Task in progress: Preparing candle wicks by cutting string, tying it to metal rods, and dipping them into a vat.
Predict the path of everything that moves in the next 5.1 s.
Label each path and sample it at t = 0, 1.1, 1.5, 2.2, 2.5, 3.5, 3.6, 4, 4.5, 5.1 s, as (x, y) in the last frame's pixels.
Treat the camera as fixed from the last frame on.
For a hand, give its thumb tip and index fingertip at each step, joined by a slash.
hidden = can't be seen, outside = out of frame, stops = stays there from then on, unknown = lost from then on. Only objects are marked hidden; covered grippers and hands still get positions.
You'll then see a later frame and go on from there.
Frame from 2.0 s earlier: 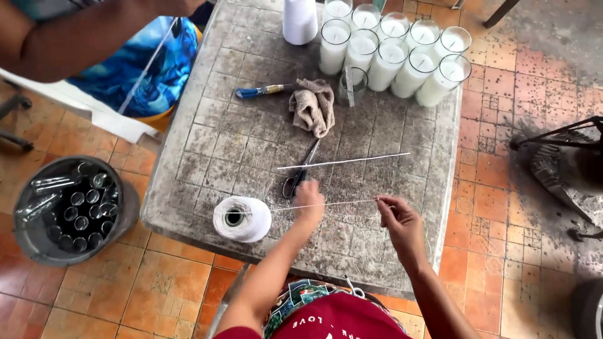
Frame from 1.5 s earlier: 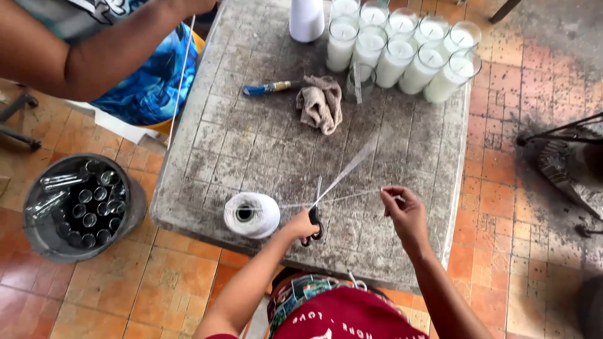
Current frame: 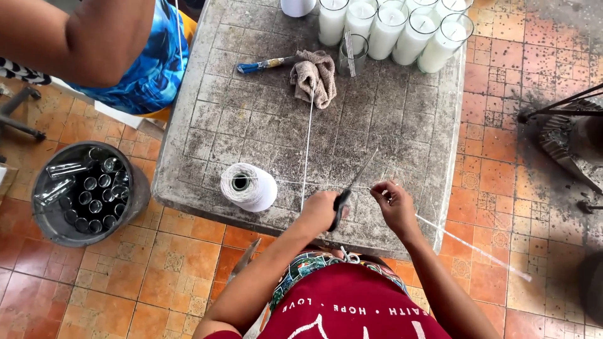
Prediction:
black-handled scissors: (347, 191) (388, 226) (407, 199) (368, 199) (355, 194) (349, 200) (349, 200) (349, 200) (349, 200) (358, 200)
stiff white wick: (462, 242) hidden hidden (457, 243) (401, 185) (291, 158) stops
long stiff white wick: hidden hidden hidden (312, 102) (312, 102) (317, 128) (340, 132) (381, 124) (413, 112) (414, 108)
white string from wide spool: (316, 185) (353, 166) (350, 177) (329, 172) stops
white string from tall spool: hidden hidden (277, 23) (277, 23) (277, 23) (242, 7) (269, 12) (323, 40) (345, 42) (349, 46)
left hand: (348, 220)/(340, 214) (401, 251)/(395, 230) (417, 218)/(413, 193) (363, 216)/(356, 206) (362, 208)/(368, 191) (287, 104)/(287, 93) (310, 100)/(317, 89) (394, 135)/(399, 141) (345, 218)/(337, 202) (349, 220)/(344, 211)
right hand: (372, 194)/(373, 192) (428, 164)/(429, 163) (419, 169)/(420, 167) (422, 155)/(421, 149) (394, 124)/(395, 116) (381, 173)/(378, 170) (397, 182)/(393, 178) (387, 130)/(383, 119) (410, 119)/(409, 113) (413, 110)/(408, 105)

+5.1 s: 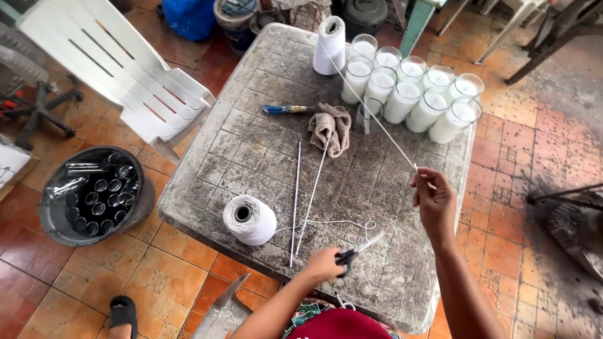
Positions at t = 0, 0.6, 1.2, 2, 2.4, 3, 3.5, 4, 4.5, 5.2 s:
black-handled scissors: (354, 252) (381, 200) (383, 200) (353, 241) stops
stiff white wick: (296, 203) (296, 203) (296, 203) (296, 203) (282, 173) (302, 188) (288, 170) (306, 184) (347, 208) (261, 142)
long stiff white wick: (419, 175) (428, 283) (430, 301) (447, 279) (441, 270) (431, 256) (431, 262) (431, 269) (420, 185) (422, 231)
white string from wide spool: (332, 222) (341, 200) (326, 204) (338, 215) (263, 159) (273, 183) (276, 195) (279, 210) (283, 228) (253, 189)
white string from tall spool: (367, 108) (369, 113) (329, 83) stops
left hand: (342, 272)/(339, 261) (375, 233)/(381, 208) (385, 222)/(385, 212) (334, 210)/(329, 205) (242, 147)/(228, 142) (298, 186)/(296, 182) (290, 173)/(296, 169) (283, 163)/(291, 157) (286, 154)/(286, 144) (260, 148)/(250, 134)
right hand: (418, 178)/(414, 172) (422, 181)/(419, 171) (421, 188)/(420, 183) (382, 225)/(379, 222) (370, 229)/(367, 226) (343, 232)/(346, 224) (344, 220)/(344, 221) (357, 242)/(358, 246) (430, 236)/(429, 255) (413, 232)/(414, 238)

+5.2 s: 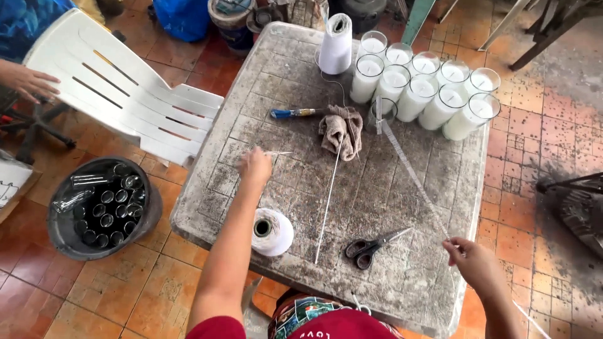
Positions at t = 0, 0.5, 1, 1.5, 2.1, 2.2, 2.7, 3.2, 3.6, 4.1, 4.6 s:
stiff white wick: (275, 153) (363, 159) (335, 179) (368, 187) (443, 220) (427, 226) (420, 227) (429, 234) (449, 237) (487, 309) (444, 222)
stiff white wick: (328, 202) (328, 202) (328, 202) (328, 202) (328, 192) (327, 198) (335, 226) (363, 230) (418, 244) (404, 227) (417, 236)
long stiff white wick: (452, 243) (458, 205) (463, 170) (376, 190) (443, 230) (427, 230) (422, 232) (430, 241) (456, 252) (490, 318) (457, 221)
white string from wide spool: (271, 202) (252, 179) stops
left hand: (278, 163)/(267, 149) (357, 171)/(358, 177) (343, 178)/(361, 175) (379, 186)/(391, 181) (350, 199)/(334, 179) (337, 196)/(327, 187) (345, 212)/(340, 203) (361, 233)/(360, 228) (409, 247)/(404, 245) (397, 221)/(397, 217) (374, 237)/(381, 237)
right hand: (443, 245)/(443, 250) (529, 197)/(533, 188) outside (467, 263)/(465, 255) (433, 231)/(424, 228) (421, 238)/(417, 234) (406, 241)/(401, 239) (420, 229)/(409, 220) (440, 221)/(427, 215) (482, 236)/(467, 230) (437, 228)/(420, 204)

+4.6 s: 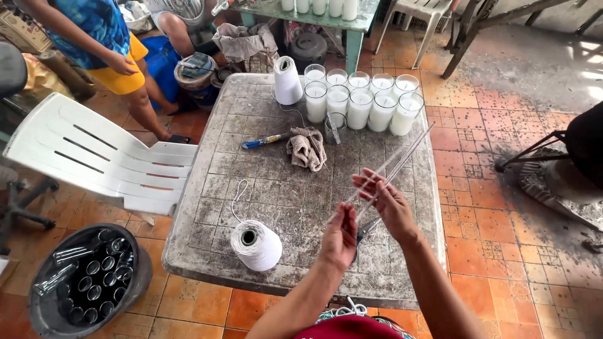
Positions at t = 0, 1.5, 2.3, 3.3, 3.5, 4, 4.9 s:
black-handled scissors: (363, 232) (363, 232) (363, 232) (344, 217) (339, 216) (339, 216) hidden
stiff white wick: (388, 181) (409, 254) (353, 206) (445, 223) (483, 231) outside outside
stiff white wick: (363, 188) (409, 254) (355, 208) (446, 226) (484, 233) outside outside
long stiff white wick: (394, 174) (418, 251) (360, 197) (458, 216) (503, 222) outside outside
left hand: (340, 209)/(345, 209) (341, 276)/(341, 262) (342, 243)/(347, 255) (343, 246)/(343, 231) (387, 235)/(390, 237) (560, 313)/(555, 315) outside
right hand: (381, 183)/(365, 170) (344, 271)/(343, 266) (340, 227)/(334, 219) (413, 240)/(412, 236) (438, 247)/(440, 243) (586, 291)/(576, 282) outside

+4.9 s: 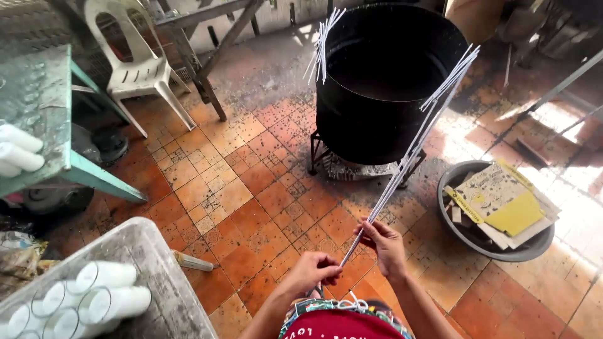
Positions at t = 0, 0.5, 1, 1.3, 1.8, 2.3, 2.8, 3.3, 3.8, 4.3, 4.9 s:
stiff white wick: (396, 179) (406, 71) (390, 72) (387, 96) (414, 28) (425, 30) (444, 37) (381, 88) (402, 78) (400, 9) (406, 5)
stiff white wick: (398, 179) (461, 87) (479, 55) (475, 47) outside outside outside (497, 33) (490, 32) (456, 12) (438, 28)
long stiff white wick: (405, 165) (470, 73) (486, 45) (485, 37) outside outside outside (505, 26) (498, 24) (463, 1) (442, 23)
left hand: (343, 271)/(342, 272) (379, 125)/(378, 125) (370, 84)/(372, 86) (373, 103)/(376, 103) (412, 22)/(410, 20) (408, 15)/(406, 14) (394, 55)/(393, 55) (374, 92)/(377, 90) (383, 73)/(384, 74) (370, 7)/(373, 8) outside/(383, 2)
right hand: (366, 225)/(362, 219) (428, 122)/(423, 122) (444, 80)/(440, 82) (434, 70)/(432, 74) (440, 17)/(440, 20) (446, 2)/(446, 5) (470, 5)/(468, 9) (476, 41)/(472, 44) (457, 48)/(454, 50) (425, 37)/(422, 39) (411, 52)/(407, 56)

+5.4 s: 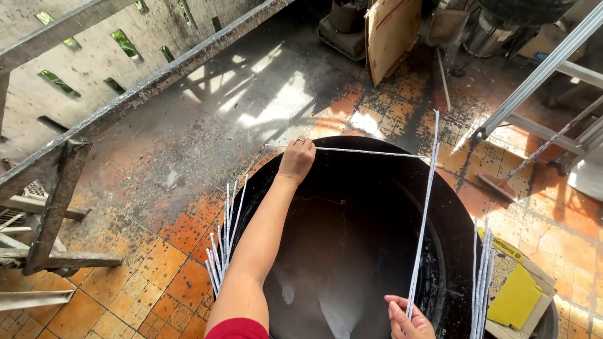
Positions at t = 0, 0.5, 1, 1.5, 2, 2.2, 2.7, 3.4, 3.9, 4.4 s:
stiff white wick: (422, 231) (422, 260) (440, 277) (366, 303) (380, 277) (417, 307) (497, 323) (325, 258) (355, 255) (337, 148)
long stiff white wick: (424, 221) (424, 244) (451, 255) (558, 300) (594, 328) (555, 290) outside outside (594, 327) (496, 210)
left hand: (304, 148)/(309, 150) (330, 177)/(329, 182) outside outside (365, 296)/(370, 290) (415, 297)/(414, 289) (392, 322)/(388, 320) (327, 264)/(329, 263) (340, 251)/(343, 253) (293, 153)/(300, 160)
right hand: (393, 307)/(386, 299) (408, 304)/(396, 294) (417, 337)/(402, 313) outside outside outside (531, 335)/(518, 322) outside outside/(532, 335) (449, 298)/(438, 286)

